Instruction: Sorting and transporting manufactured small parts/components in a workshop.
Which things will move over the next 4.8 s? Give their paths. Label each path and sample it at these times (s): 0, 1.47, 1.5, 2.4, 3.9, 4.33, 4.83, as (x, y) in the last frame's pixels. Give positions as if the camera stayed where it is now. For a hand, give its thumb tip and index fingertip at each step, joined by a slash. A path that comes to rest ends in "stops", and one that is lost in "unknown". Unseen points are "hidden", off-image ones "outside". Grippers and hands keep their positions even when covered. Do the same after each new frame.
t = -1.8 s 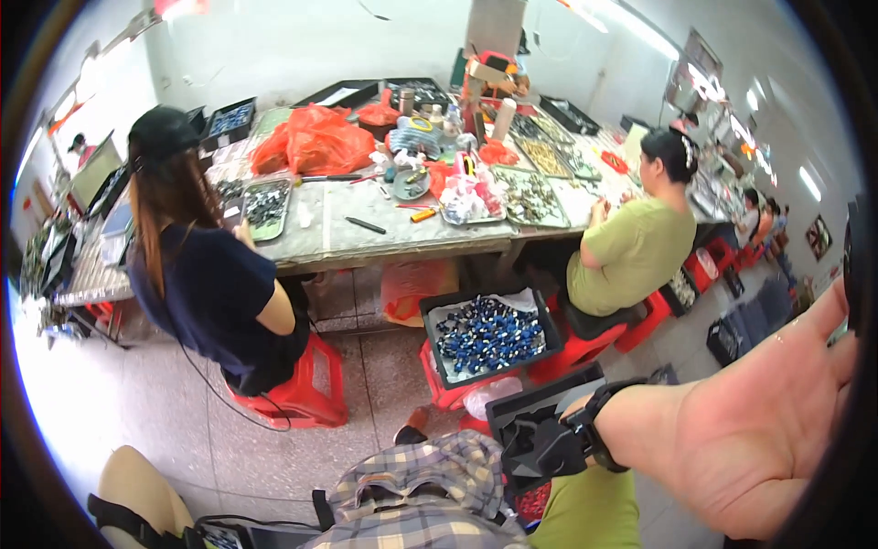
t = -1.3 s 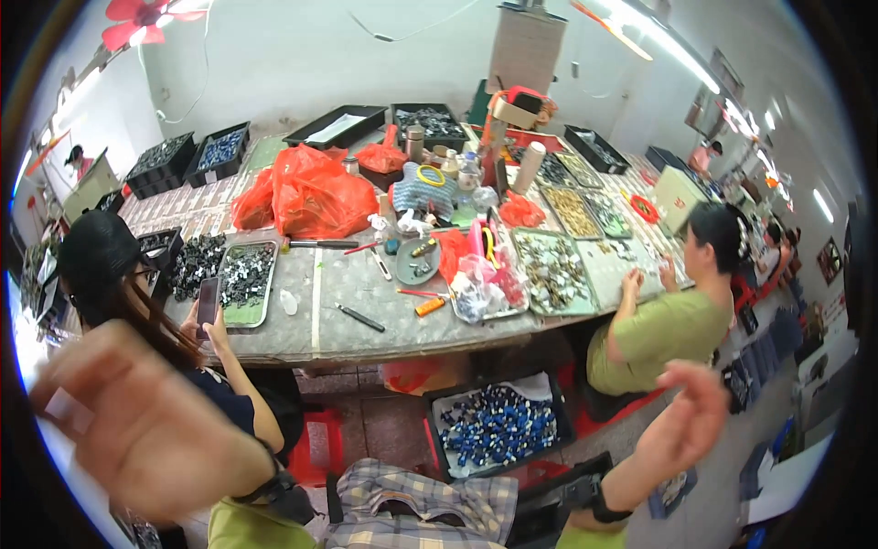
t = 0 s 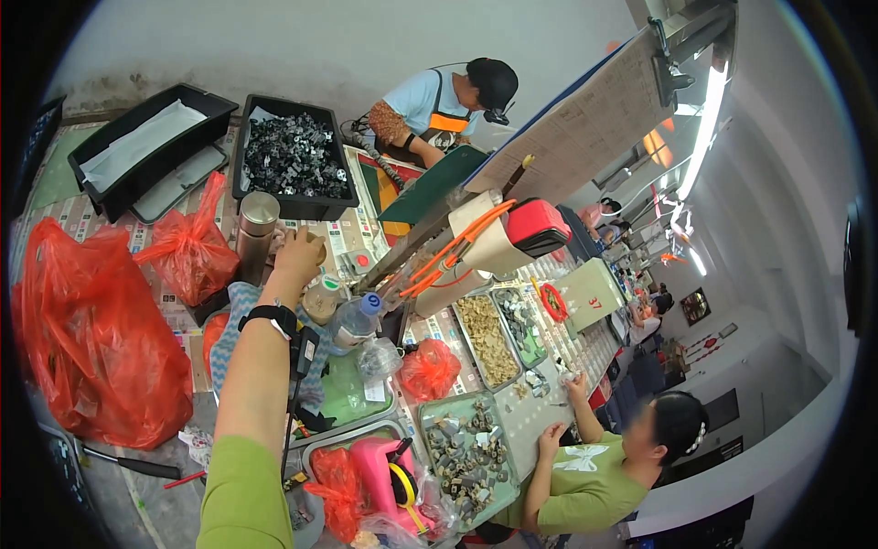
clear jar with orange label: (285, 250) outside outside hidden hidden hidden hidden
gold jar lid: (289, 236) outside outside hidden outside stops
left hand: (314, 269)/(323, 238) outside outside unknown

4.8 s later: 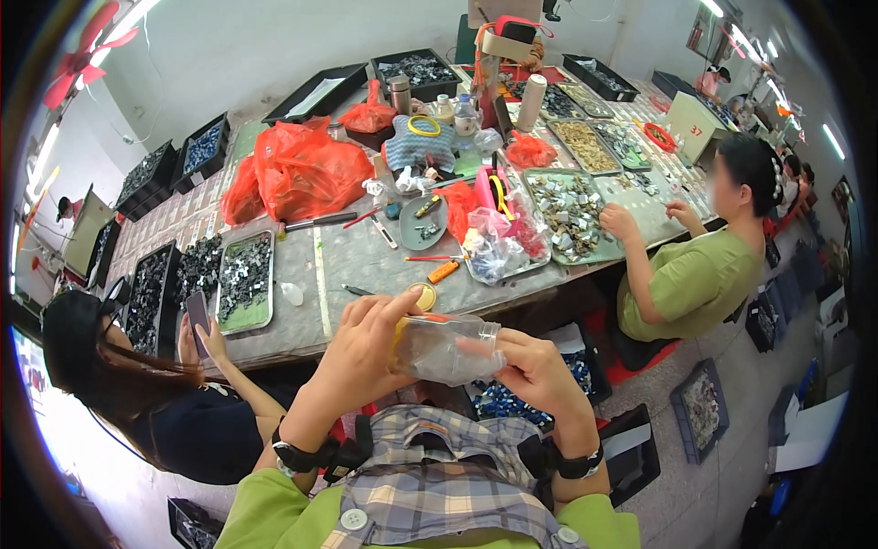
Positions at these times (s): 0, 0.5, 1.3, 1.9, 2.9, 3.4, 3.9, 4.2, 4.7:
clear jar with orange label: (442, 350) (455, 365) (441, 404) (434, 367) (419, 362) (371, 364) (402, 352) (407, 359) (411, 361)
small clear plastic bag: (450, 358) (485, 350) (448, 333) (424, 317) (418, 319) (353, 336) (395, 318) (413, 327) (423, 329)
left hand: (412, 372)/(416, 292) (442, 405)/(437, 337) (417, 434)/(440, 363) (420, 407)/(429, 342) (407, 393)/(411, 338) (374, 398)/(351, 353) (387, 382)/(387, 334) (390, 385)/(406, 339) (402, 388)/(405, 341)
right hand: (499, 369)/(472, 339) (507, 348)/(496, 333) (469, 329)/(462, 318) (479, 385)/(471, 372) (447, 366)/(448, 357) (411, 283)/(414, 280) (405, 314)/(396, 313) (418, 331)/(413, 327) (436, 331)/(434, 318)

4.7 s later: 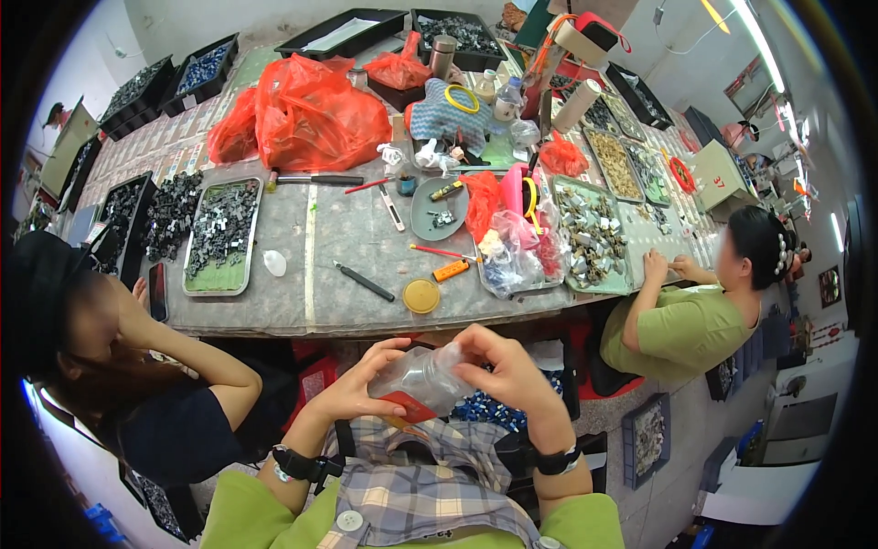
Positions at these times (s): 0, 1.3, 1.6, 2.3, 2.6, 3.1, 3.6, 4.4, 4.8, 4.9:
clear jar with orange label: (416, 386) (373, 366) (383, 365) (437, 388) (434, 408) (441, 433) (505, 303) (509, 141) (501, 133) (501, 133)
gold jar lid: (421, 296) (415, 299) (432, 333) (477, 375) (474, 395) (477, 417) (553, 280) (516, 130) (506, 121) (506, 121)
small clear plastic bag: (443, 364) (377, 355) (390, 353) hidden hidden hidden hidden hidden hidden hidden
left hand: (403, 416)/(410, 360) (370, 384)/(358, 348) (378, 379)/(376, 345) (436, 412)/(431, 360) (432, 432)/(430, 377) (439, 451)/(442, 409) (431, 360)/(440, 349) (393, 409)/(403, 404) (403, 406)/(408, 410) (403, 406)/(404, 412)
right hand: (459, 369)/(458, 354) (420, 312)/(407, 284) (443, 353)/(421, 303) (487, 399)/(491, 338) (476, 425)/(471, 373) (465, 429)/(469, 391) (545, 305)/(548, 244) (502, 140)/(519, 115) (417, 267)/(418, 263) (412, 275)/(416, 272)

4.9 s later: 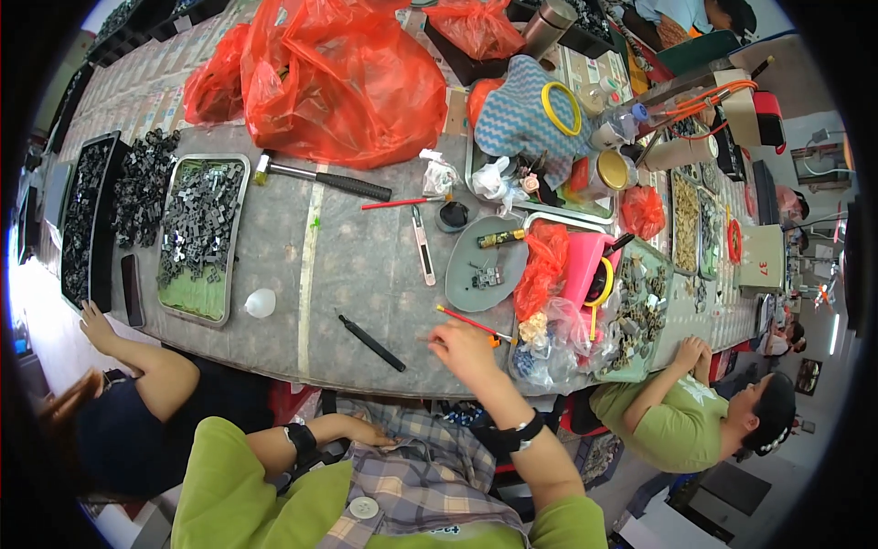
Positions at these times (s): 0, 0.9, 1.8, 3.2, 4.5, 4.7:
left hand: (392, 445)/(391, 439) (394, 488)/(379, 482) (410, 529)/(404, 522) outside (658, 507)/(655, 501) (684, 473)/(679, 469)
right hand: (431, 345)/(437, 340) (466, 484)/(468, 478) outside outside (688, 494)/(687, 493) (710, 463)/(709, 463)

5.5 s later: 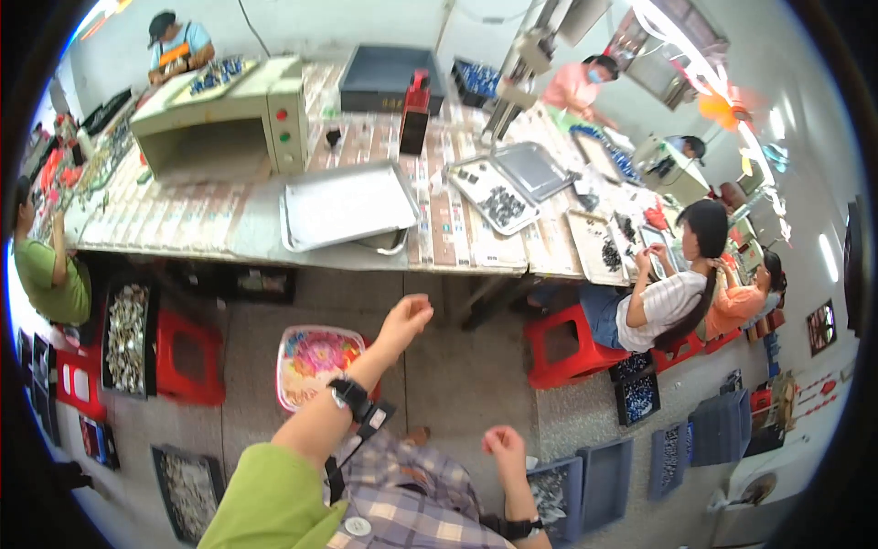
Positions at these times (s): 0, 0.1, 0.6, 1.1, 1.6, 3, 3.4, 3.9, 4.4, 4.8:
small white squeeze bottle: (436, 183) (436, 183) (436, 183) (452, 176) (438, 171) (501, 179) (506, 163) (485, 138) (478, 141) (464, 146)
left hand: (430, 312)/(427, 301) (446, 285)/(436, 271) (447, 200)/(420, 191) (458, 179)/(449, 176) (449, 174)/(440, 168) (510, 187)/(507, 179) (515, 169)/(510, 162) (496, 144)/(492, 139) (489, 146)/(483, 142) (475, 150)/(470, 146)
right hand: (490, 435)/(489, 436) (502, 397)/(502, 398) (514, 290)/(515, 293) (519, 247)/(519, 249) (452, 233)/(452, 234) (512, 184)/(510, 187) (529, 160)/(523, 163) (539, 50)/(538, 42) (525, 36)/(530, 29) (545, 61)/(548, 55)

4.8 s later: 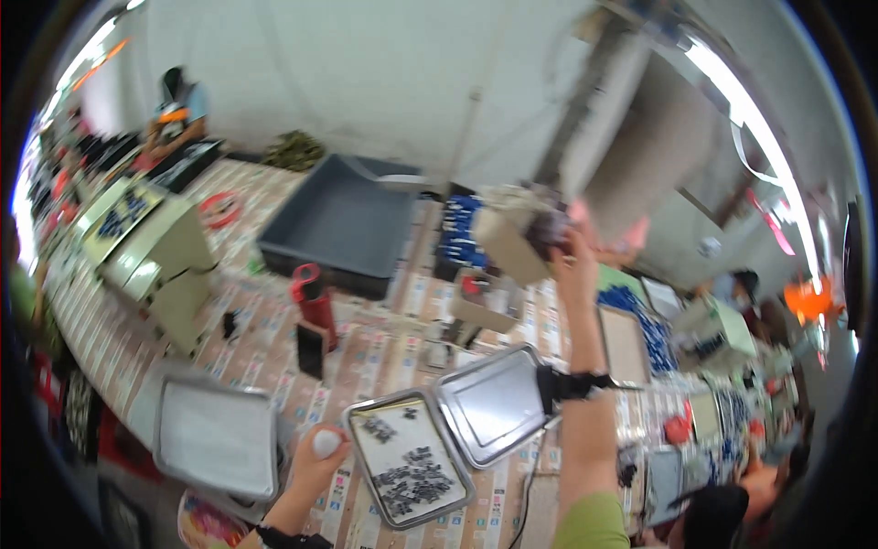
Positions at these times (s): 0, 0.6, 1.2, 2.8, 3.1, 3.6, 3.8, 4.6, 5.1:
small white squeeze bottle: (327, 443) (324, 442) (341, 444) (346, 460) (294, 480) (319, 491) (324, 497) (364, 491) (378, 489)
purple-gray cloth rag: (547, 225) (564, 212) (554, 220) (568, 232) (539, 212) (606, 262) (598, 340) (420, 486) (374, 476)
left hand: (351, 447)/(344, 437) (350, 446)/(342, 437) (364, 448)/(357, 439) (371, 466)/(363, 445) (325, 479)/(311, 459) (342, 490)/(334, 480) (350, 497)/(342, 487) (389, 503)/(386, 492) (393, 506)/(390, 487)
right hand: (557, 249)/(566, 235) (594, 230)/(587, 234) (562, 242)/(570, 239) (572, 247)/(571, 247) (530, 227)/(550, 226) (626, 260)/(619, 259) (636, 338)/(622, 323) (440, 471)/(444, 466) (417, 473)/(421, 459)

